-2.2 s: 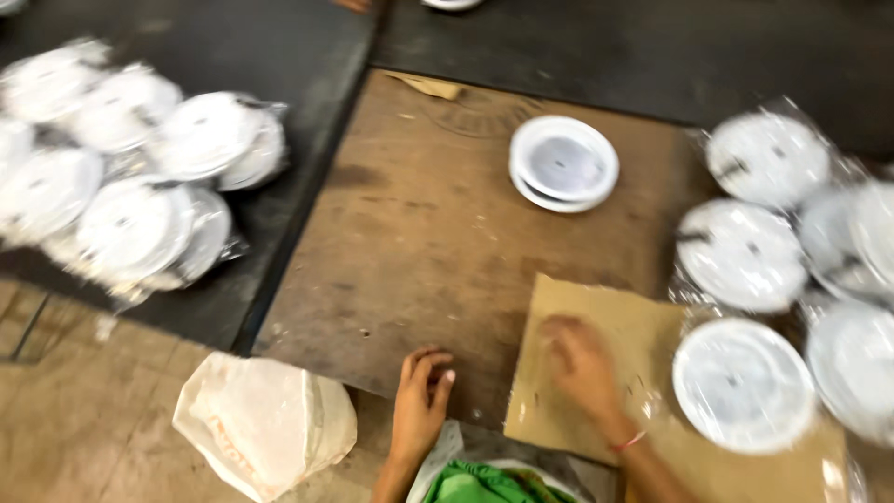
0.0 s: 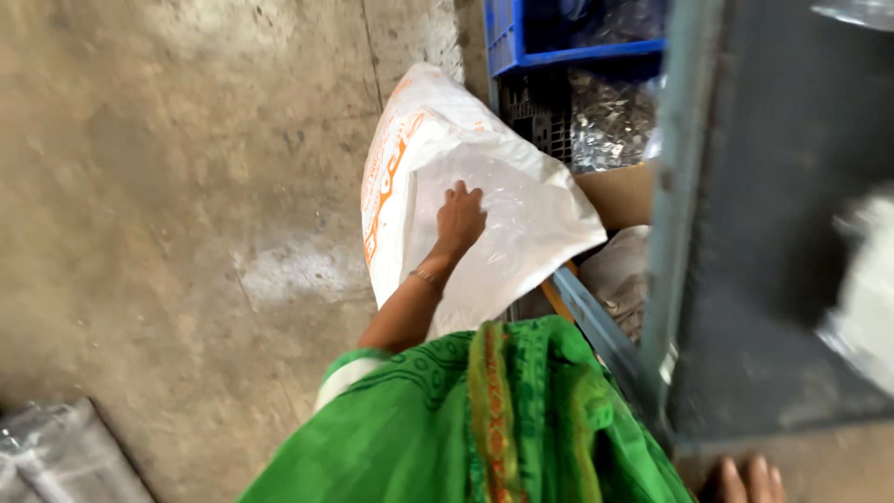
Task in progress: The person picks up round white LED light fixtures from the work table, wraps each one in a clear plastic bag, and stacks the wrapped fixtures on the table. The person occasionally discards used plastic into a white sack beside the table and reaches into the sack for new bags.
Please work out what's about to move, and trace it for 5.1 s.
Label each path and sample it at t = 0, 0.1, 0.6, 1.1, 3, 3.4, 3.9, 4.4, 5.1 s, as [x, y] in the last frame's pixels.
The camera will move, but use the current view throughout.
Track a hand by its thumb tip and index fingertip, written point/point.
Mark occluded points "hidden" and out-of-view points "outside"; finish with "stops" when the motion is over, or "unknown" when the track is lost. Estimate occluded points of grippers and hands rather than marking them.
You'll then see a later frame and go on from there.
crumpled bunch of clear plastic: [489, 217] [482, 206] [408, 193] [731, 312] hidden hidden hidden hidden hidden
clear plastic bag: hidden hidden hidden hidden hidden hidden hidden [469, 361] outside
left hand: [481, 212]/[479, 198] [469, 218]/[465, 196] [392, 216]/[379, 183] [658, 334]/[696, 298] [480, 342]/[463, 332] [433, 280]/[430, 276] [436, 237]/[436, 233] [427, 336]/[429, 344] outside
right hand: [712, 461]/[739, 447] [681, 454]/[718, 439] [628, 427]/[704, 406] outside unknown

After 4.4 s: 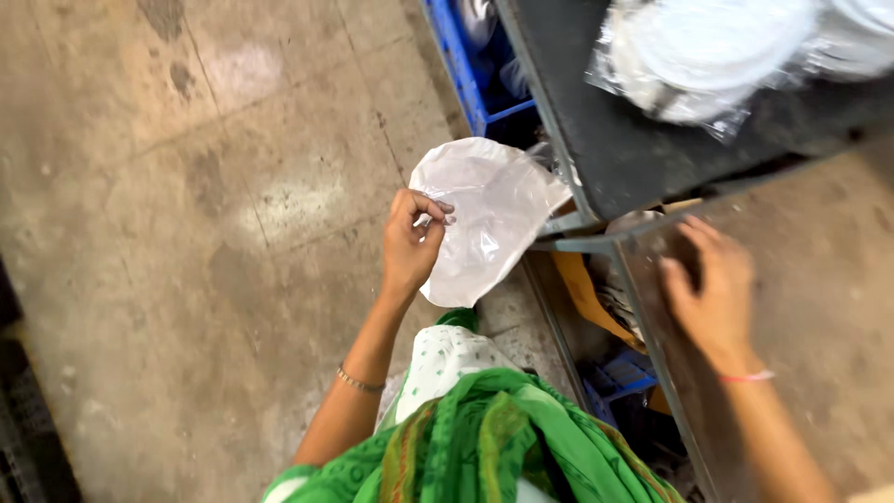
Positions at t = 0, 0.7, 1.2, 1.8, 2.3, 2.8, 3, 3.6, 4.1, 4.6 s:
clear plastic bag: [472, 231] [791, 405] [841, 376] [835, 337] [826, 324] [857, 332] outside [823, 321] [739, 285] [727, 315]
left hand: [443, 221]/[443, 216] [733, 405]/[827, 348] [786, 283]/[801, 248] [760, 212]/[752, 218] [808, 247]/[830, 210] [847, 412]/[853, 404] [875, 376]/[891, 386] [857, 349]/[854, 349] [836, 253]/[823, 252] [837, 290]/[833, 288]
right hand: [662, 260]/[685, 225] [888, 437]/[891, 424] outside outside [892, 413]/[878, 424] [853, 404]/[852, 398] [822, 398]/[830, 401] outside outside outside

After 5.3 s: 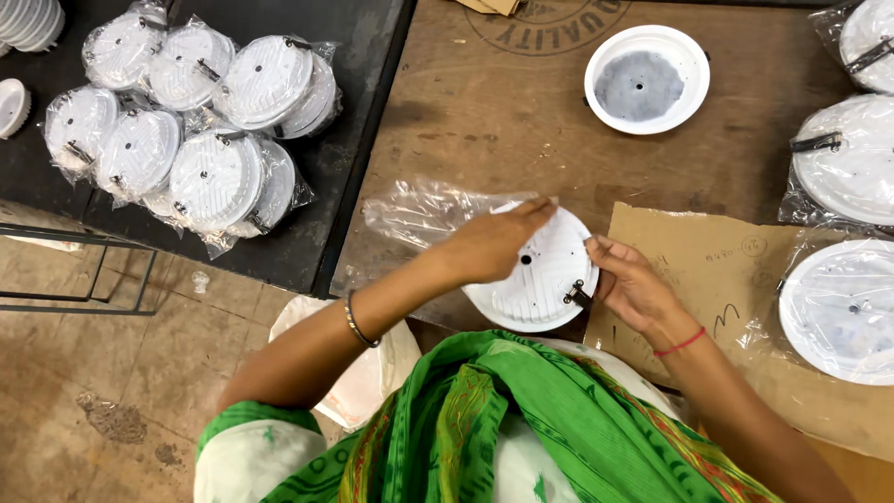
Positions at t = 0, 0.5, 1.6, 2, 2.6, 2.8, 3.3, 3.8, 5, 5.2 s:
round white LED light fixture: [531, 265] [553, 225] [538, 205] [551, 283] [565, 303] [566, 305] [570, 306] [568, 310] [593, 317] [595, 314]
clear plastic bag: [444, 217] [550, 217] [558, 211] [568, 244] [579, 282] [582, 285] [590, 285] [581, 292] [601, 309] [601, 309]
left hand: [502, 247]/[552, 203] [562, 303]/[633, 267] [553, 242]/[573, 223] [525, 209]/[536, 204] [557, 223]/[562, 198] [567, 244]/[569, 210] [578, 239]/[574, 230] [581, 245]/[579, 234] [630, 321]/[617, 253] [598, 289]/[599, 273]
right hand: [597, 242]/[582, 241] [614, 239]/[604, 236] [697, 289]/[701, 274] [631, 240]/[614, 235] [606, 273]/[590, 254] [616, 277]/[594, 258] [611, 293]/[596, 273] [589, 309]/[617, 298] [632, 303]/[610, 280] [612, 293]/[602, 272]

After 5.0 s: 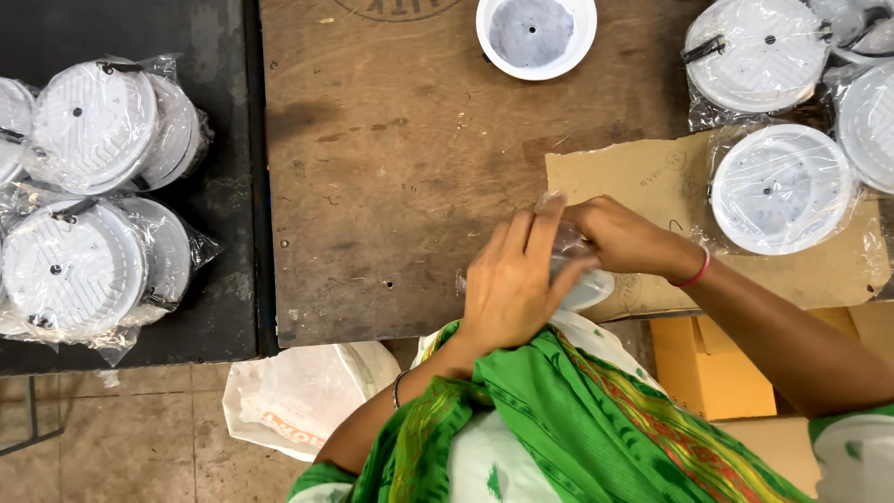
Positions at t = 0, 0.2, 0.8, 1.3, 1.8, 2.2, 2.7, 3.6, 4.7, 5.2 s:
round white LED light fixture: [556, 277] [557, 273] [550, 269] [548, 266] [532, 272] [634, 258] [816, 209] [781, 181] [748, 171] [748, 171]
round white LED light fixture: [536, 25] [536, 25] [536, 25] [536, 25] [536, 25] [536, 25] [536, 25] [536, 25] [481, 183] [459, 210]
clear plastic bag: [556, 263] [558, 262] [550, 259] [549, 257] [534, 264] [641, 257] [828, 212] [789, 182] [742, 182] [742, 182]
left hand: [591, 269]/[559, 208] [551, 247]/[548, 232] [513, 242]/[537, 227] [523, 254]/[523, 230] [512, 256]/[503, 220] [558, 256]/[585, 224] [745, 225]/[750, 159] [745, 170]/[697, 130] [466, 231]/[464, 208] [379, 384]/[367, 381]
right hand: [578, 245]/[552, 231] [559, 243]/[544, 226] [551, 238]/[536, 222] [559, 236]/[527, 217] [526, 261]/[520, 244] [647, 259]/[649, 226] [832, 207]/[845, 184] [816, 197]/[829, 176] [538, 238]/[525, 233] [382, 315]/[344, 275]

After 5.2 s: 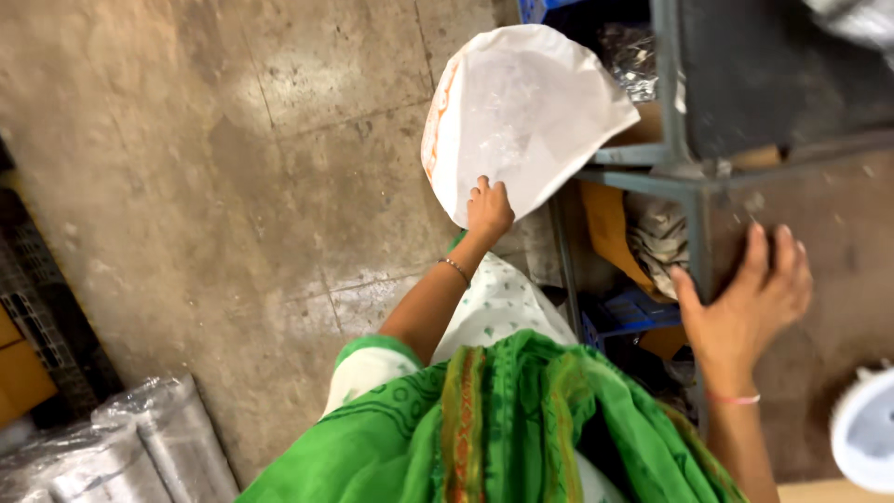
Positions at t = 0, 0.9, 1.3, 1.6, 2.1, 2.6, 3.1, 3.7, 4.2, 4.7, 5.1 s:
round white LED light fixture: [874, 430] [874, 430] [874, 430] [874, 430] [874, 430] [874, 430] [874, 430] [874, 430] [874, 430] [874, 430] outside
clear plastic bag: hidden hidden [595, 275] [593, 329] [661, 428] outside [772, 498] [770, 245] [768, 253] [776, 231] [804, 251]
left hand: [507, 203]/[506, 187] [541, 220]/[549, 199] [596, 290]/[630, 279] [616, 377]/[643, 365] [747, 493]/[757, 470] outside [804, 359]/[806, 293] [769, 136]/[757, 119] [777, 288]/[815, 275] [792, 208]/[824, 192] [791, 335]/[841, 272]
right hand: [679, 273]/[759, 238] [693, 291]/[771, 265] [630, 294]/[687, 231] [615, 321]/[642, 273] [721, 413]/[722, 377] [670, 475]/[701, 442] [822, 500]/outside [677, 291]/[850, 285] [692, 305]/[844, 284] [712, 318]/[782, 310] [790, 462]/[825, 440]

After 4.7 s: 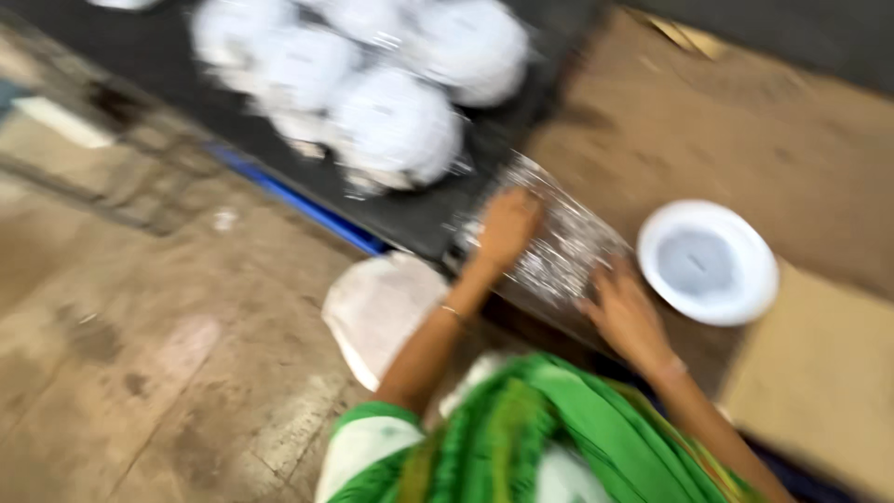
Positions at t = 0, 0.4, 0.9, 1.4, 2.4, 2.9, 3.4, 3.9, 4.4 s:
round white LED light fixture: [707, 263] [710, 269] [752, 275] [747, 347] [727, 290] [744, 288] [741, 290] [736, 287] [736, 274]
clear plastic bag: [545, 238] [537, 239] [549, 245] [633, 255] [720, 285] [741, 301] [735, 300] [734, 294] [722, 277]
left hand: [540, 222]/[542, 204] [597, 274]/[570, 228] [605, 247]/[597, 223] [762, 309]/[752, 272] [836, 400]/[832, 335] [721, 394]/[777, 319] [731, 381]/[786, 324] [736, 381]/[779, 305] [720, 317]/[769, 301]
right hand: [579, 306]/[600, 265] [721, 338]/[705, 304] [781, 319]/[778, 304] [798, 366]/[780, 355] [783, 320]/[772, 293] [809, 405]/[851, 378] [801, 393]/[803, 369] [759, 350]/[771, 314] [827, 341]/[830, 326]

